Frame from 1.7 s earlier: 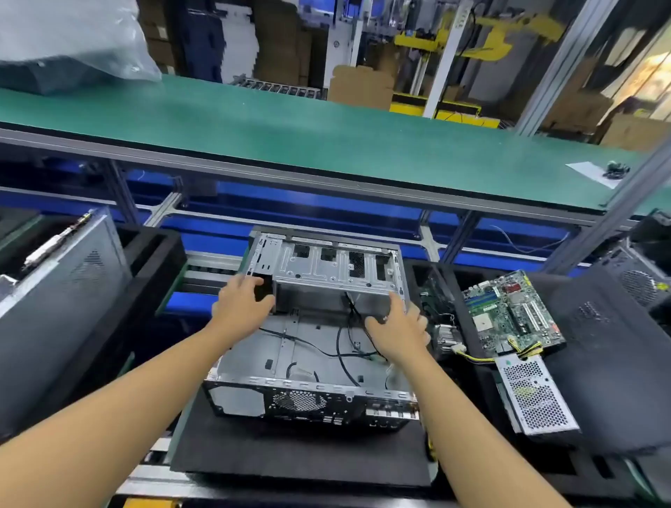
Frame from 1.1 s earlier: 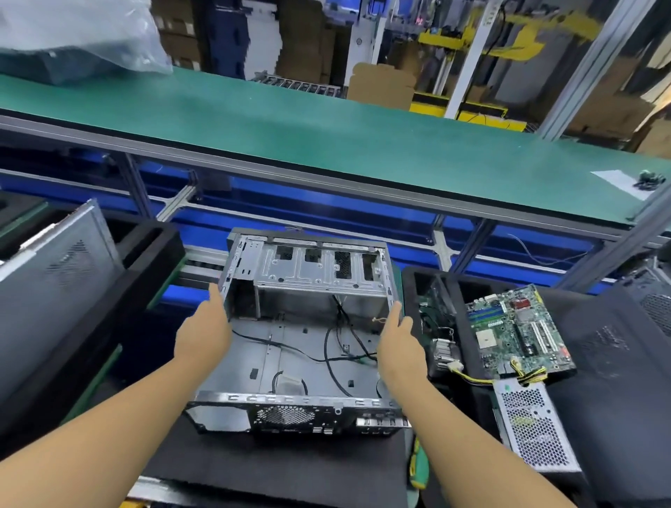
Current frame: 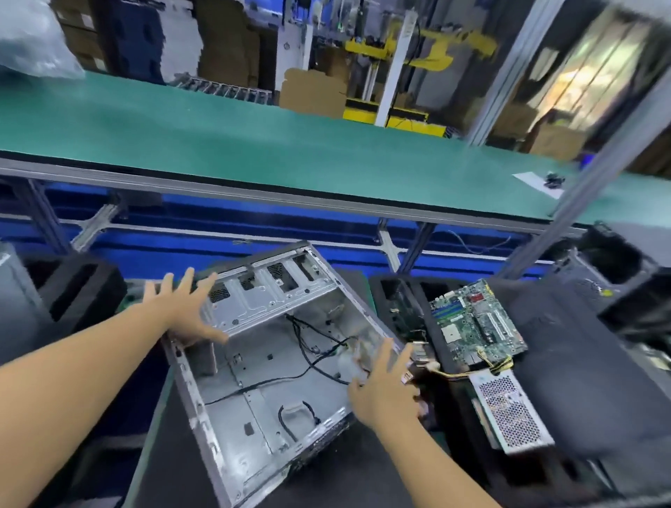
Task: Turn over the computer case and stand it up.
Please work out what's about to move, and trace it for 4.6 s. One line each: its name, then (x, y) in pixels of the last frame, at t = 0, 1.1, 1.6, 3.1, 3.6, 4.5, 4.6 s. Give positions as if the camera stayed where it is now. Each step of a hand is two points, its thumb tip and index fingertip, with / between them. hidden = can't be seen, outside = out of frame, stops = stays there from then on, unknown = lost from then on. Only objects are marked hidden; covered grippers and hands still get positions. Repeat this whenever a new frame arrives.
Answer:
open metal computer case: (281, 361) (267, 343) (268, 347) (254, 357) (264, 350) (277, 306) (283, 280)
left hand: (235, 335)/(211, 269) (219, 358)/(162, 298) (225, 376)/(161, 334) (196, 315)/(143, 325) (171, 327)/(165, 327) (190, 301)/(186, 299) (192, 282)/(193, 276)
right hand: (354, 377)/(390, 339) (359, 363)/(357, 365) (360, 311)/(359, 302) (336, 349)/(370, 340) (352, 343)/(364, 310) (365, 302)/(359, 289) (371, 284)/(366, 264)

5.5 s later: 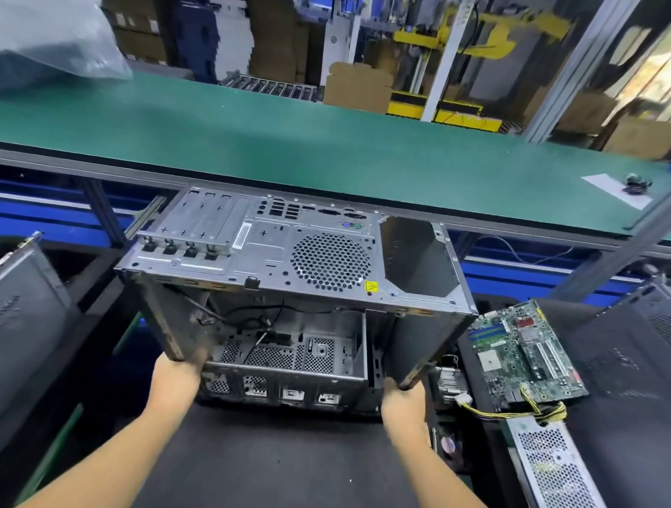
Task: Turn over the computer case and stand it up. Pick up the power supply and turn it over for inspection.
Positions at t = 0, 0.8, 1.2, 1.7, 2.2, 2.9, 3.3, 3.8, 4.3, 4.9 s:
open metal computer case: (294, 304) (292, 305) (298, 294) (305, 263) (310, 245) (314, 239) (321, 239) stops
left hand: (210, 342)/(208, 349) (210, 347)/(207, 357) (211, 328)/(215, 334) (230, 299)/(230, 307) (239, 273)/(239, 282) (247, 265)/(237, 281) (244, 341)/(228, 368) (273, 486)/(307, 398) (425, 480)/(433, 401) (526, 496)/(549, 434)
right hand: (388, 381)/(392, 384) (387, 382)/(390, 376) (384, 368)/(391, 369) (383, 333)/(395, 335) (383, 308)/(390, 311) (381, 296)/(383, 302) (367, 379)/(383, 384) outside/(336, 432) (439, 505)/(454, 422) (543, 475)/(583, 428)

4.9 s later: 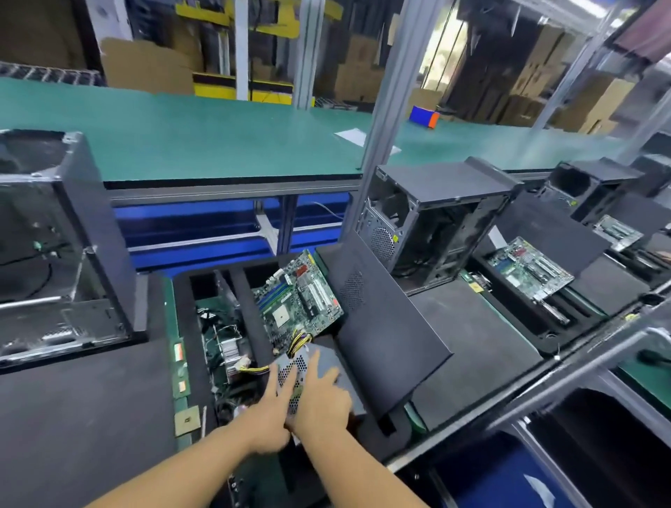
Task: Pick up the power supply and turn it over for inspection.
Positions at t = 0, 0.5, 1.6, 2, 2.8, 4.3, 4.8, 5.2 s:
gray power supply with yellow cables: (320, 385) (317, 385) (51, 399) outside outside outside outside outside
left hand: (277, 429)/(294, 363) (260, 441)/(291, 375) outside outside outside outside outside outside
right hand: (297, 401)/(320, 346) (290, 409)/(302, 346) (5, 412)/(16, 375) outside outside (28, 410)/(45, 404) (16, 397)/(42, 375) outside

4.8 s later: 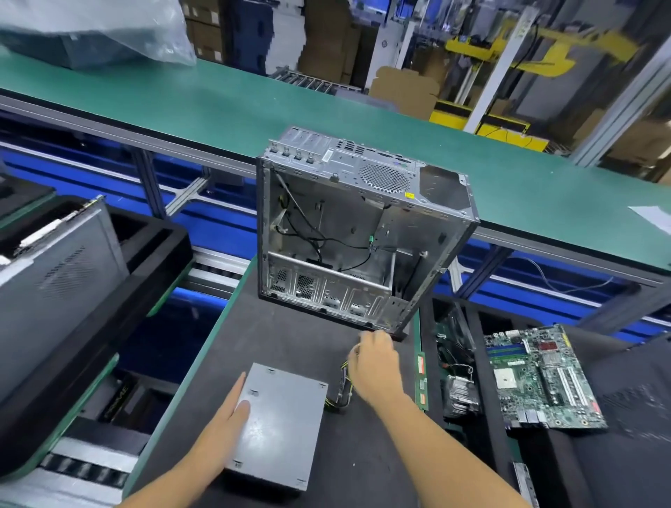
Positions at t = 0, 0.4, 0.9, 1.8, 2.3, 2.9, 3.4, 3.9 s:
gray power supply with yellow cables: (277, 427) (276, 428) (292, 427) (278, 427) (289, 423) (334, 444) (315, 426) (354, 431)
left hand: (246, 400)/(248, 370) (256, 393)/(261, 373) (297, 408)/(269, 354) (256, 401)/(257, 400) (277, 393)/(267, 393) (357, 423)/(328, 381) (299, 386)/(323, 401) (333, 438)/(317, 428)
right hand: (351, 350)/(362, 341) (281, 425)/(304, 384) (318, 429)/(344, 372) (288, 425)/(324, 377) (306, 417)/(343, 378) (374, 387)/(359, 387) (333, 393)/(353, 367) (394, 412)/(395, 397)

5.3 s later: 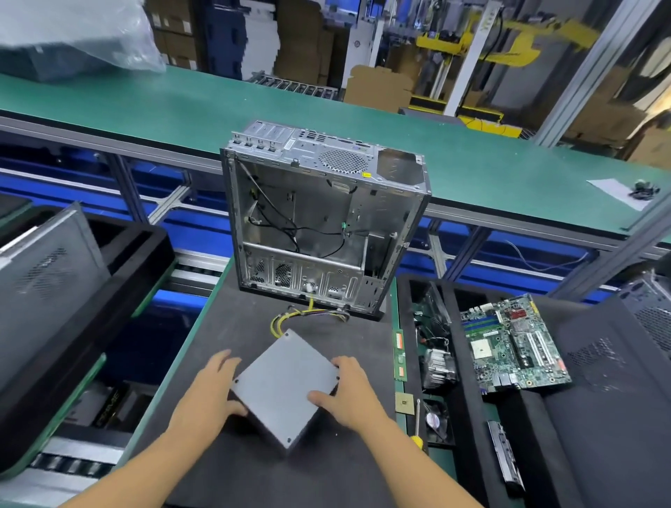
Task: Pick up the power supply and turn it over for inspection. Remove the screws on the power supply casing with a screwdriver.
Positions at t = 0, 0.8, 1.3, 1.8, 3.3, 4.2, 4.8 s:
gray power supply with yellow cables: (285, 388) (282, 399) (283, 397) (280, 399) (269, 410) stops
green and yellow screwdriver: (417, 440) (417, 440) (417, 440) (426, 453) (313, 327) (311, 323) (300, 317)
left hand: (245, 409)/(243, 359) (306, 376)/(298, 370) (304, 390)/(304, 363) (358, 423)/(355, 408) (301, 369)/(311, 360) (302, 368)/(310, 360) (308, 378)/(300, 369)
right hand: (309, 392)/(331, 364) (310, 379)/(322, 346) (327, 390)/(343, 358) (400, 462)/(438, 425) (326, 324)/(337, 338) (315, 324)/(331, 335) (307, 323)/(322, 327)

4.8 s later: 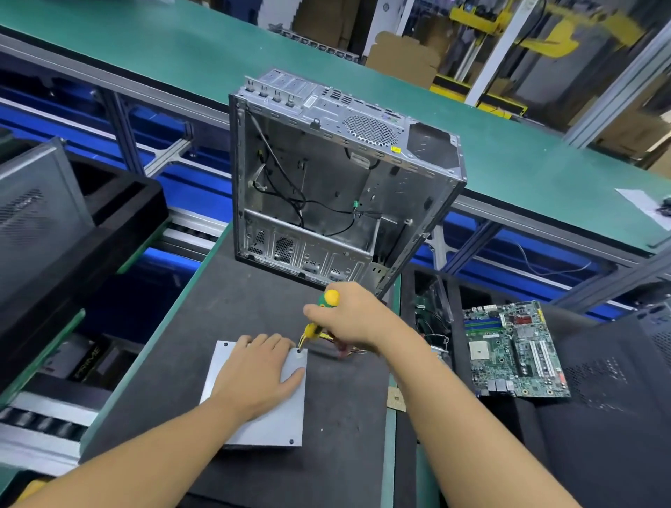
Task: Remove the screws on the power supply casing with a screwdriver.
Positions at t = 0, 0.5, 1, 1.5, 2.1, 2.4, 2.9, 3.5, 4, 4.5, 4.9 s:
green and yellow screwdriver: (317, 319) (309, 321) (307, 319) (297, 323) (292, 315) (291, 317) (288, 317) (292, 319) stops
right hand: (309, 310)/(326, 316) (308, 317)/(322, 322) (323, 322)/(315, 304) (310, 318)/(317, 306) (305, 323)/(307, 300) (302, 291)/(324, 296) (300, 289)/(323, 296) (308, 310)/(310, 296) (313, 315)/(312, 302) (309, 319)/(310, 303) (307, 313)/(311, 297)

